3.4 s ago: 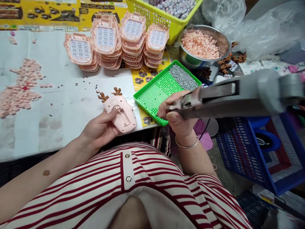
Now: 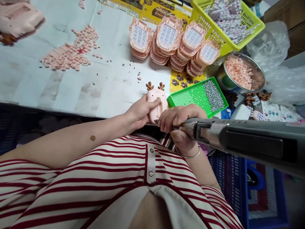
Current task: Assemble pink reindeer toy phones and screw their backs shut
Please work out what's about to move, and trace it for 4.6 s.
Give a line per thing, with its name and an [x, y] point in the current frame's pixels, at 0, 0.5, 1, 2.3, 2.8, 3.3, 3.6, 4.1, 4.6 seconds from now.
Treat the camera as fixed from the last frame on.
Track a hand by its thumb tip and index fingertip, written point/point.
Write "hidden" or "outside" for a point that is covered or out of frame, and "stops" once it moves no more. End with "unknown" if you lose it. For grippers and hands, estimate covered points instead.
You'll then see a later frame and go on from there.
grey electric screwdriver: hidden [284, 150] [247, 143] stops
pink reindeer toy phone: [157, 104] [156, 102] [141, 111] hidden hidden hidden hidden hidden hidden
pink reindeer phone body with antlers: hidden hidden hidden outside [81, 63] [88, 81] [77, 65] [64, 52] [74, 90]
pink keypad front shell: [140, 35] [140, 35] [140, 35] [140, 35] [140, 35] [140, 35] [142, 29] [129, 56] [123, 89]
left hand: [160, 101]/[158, 94] [160, 101]/[160, 95] [140, 119]/[151, 101] outside [107, 83]/[85, 43] [103, 77]/[126, 85] [89, 67]/[114, 72] [75, 56]/[104, 60] [77, 83]/[109, 83]

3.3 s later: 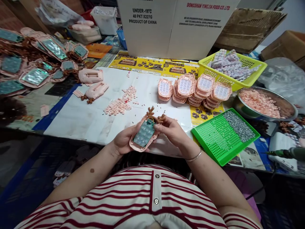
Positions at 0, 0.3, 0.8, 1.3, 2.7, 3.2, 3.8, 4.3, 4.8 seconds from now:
pink reindeer phone body with antlers: [144, 134] [135, 123] [131, 117] [135, 140] [163, 131] [168, 135] [164, 145] [170, 151] [176, 147]
pink keypad front shell: [165, 88] [164, 87] [156, 104] [155, 130] [161, 130] [166, 132] [156, 140] [159, 144] [165, 139]
left hand: [143, 124]/[154, 125] [134, 117]/[146, 117] [130, 114]/[142, 111] [131, 132]/[145, 126] [165, 128]/[157, 113] [160, 127]/[159, 114] [163, 139]/[160, 130] [165, 149]/[163, 141] [166, 145]/[164, 134]
right hand: [154, 125]/[154, 124] [167, 98]/[167, 97] [165, 119]/[161, 120] [171, 132]/[169, 123] [155, 139]/[159, 122] [159, 144]/[159, 127] [156, 148]/[154, 140] [161, 155]/[159, 145] [171, 143]/[173, 132]

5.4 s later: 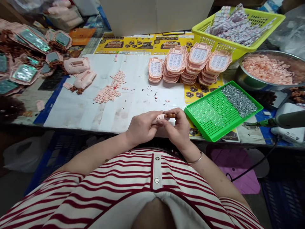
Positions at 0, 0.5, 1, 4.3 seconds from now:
grey electric screwdriver: [289, 119] [289, 119] [289, 119] [283, 116]
pink reindeer phone body with antlers: [160, 119] [156, 119] [157, 116] [175, 132]
left hand: [156, 124]/[166, 115] [153, 125]/[155, 115] [159, 121]/[157, 113] [181, 125]/[181, 123]
right hand: [158, 117]/[164, 115] [162, 117]/[167, 113] [163, 115]/[171, 110] [218, 110]/[199, 101]

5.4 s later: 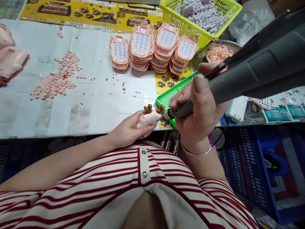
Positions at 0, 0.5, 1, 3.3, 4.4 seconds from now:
grey electric screwdriver: [243, 75] [241, 93] [238, 113] [230, 105] [256, 115]
pink reindeer phone body with antlers: [149, 120] [146, 126] [147, 126] hidden [143, 113]
left hand: [155, 125]/[154, 115] [153, 118]/[156, 115] [155, 120]/[156, 117] unknown

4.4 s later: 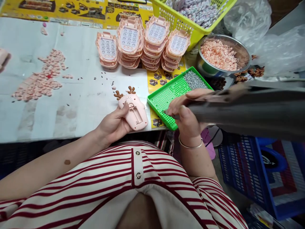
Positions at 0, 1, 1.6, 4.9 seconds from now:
grey electric screwdriver: [245, 111] [222, 125] [243, 103] [176, 116]
pink reindeer phone body with antlers: [134, 112] [135, 110] [135, 112] [53, 121]
left hand: [130, 103]/[137, 99] [134, 102]/[137, 99] [132, 102]/[136, 97] [37, 126]/[67, 106]
right hand: [177, 110]/[186, 96] [146, 132]/[152, 121] [186, 104]/[194, 89] [87, 136]/[89, 109]

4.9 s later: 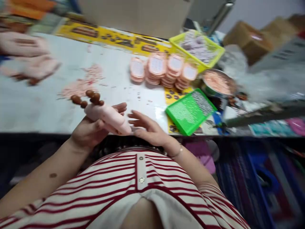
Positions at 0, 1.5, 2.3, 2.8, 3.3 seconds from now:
pink reindeer phone body with antlers: [38, 67] [119, 102] [107, 96] [101, 95] [103, 112]
pink keypad front shell: [137, 67] [137, 67] [138, 63] [129, 72] [129, 104]
left hand: [104, 120]/[116, 108] [108, 98]/[119, 106] [92, 86]/[109, 85] [87, 87]/[106, 82] [88, 98]/[117, 97]
right hand: [131, 132]/[126, 113] [136, 112]/[140, 93] [137, 73]/[137, 78] [137, 87]/[135, 89] [143, 108]/[137, 99]

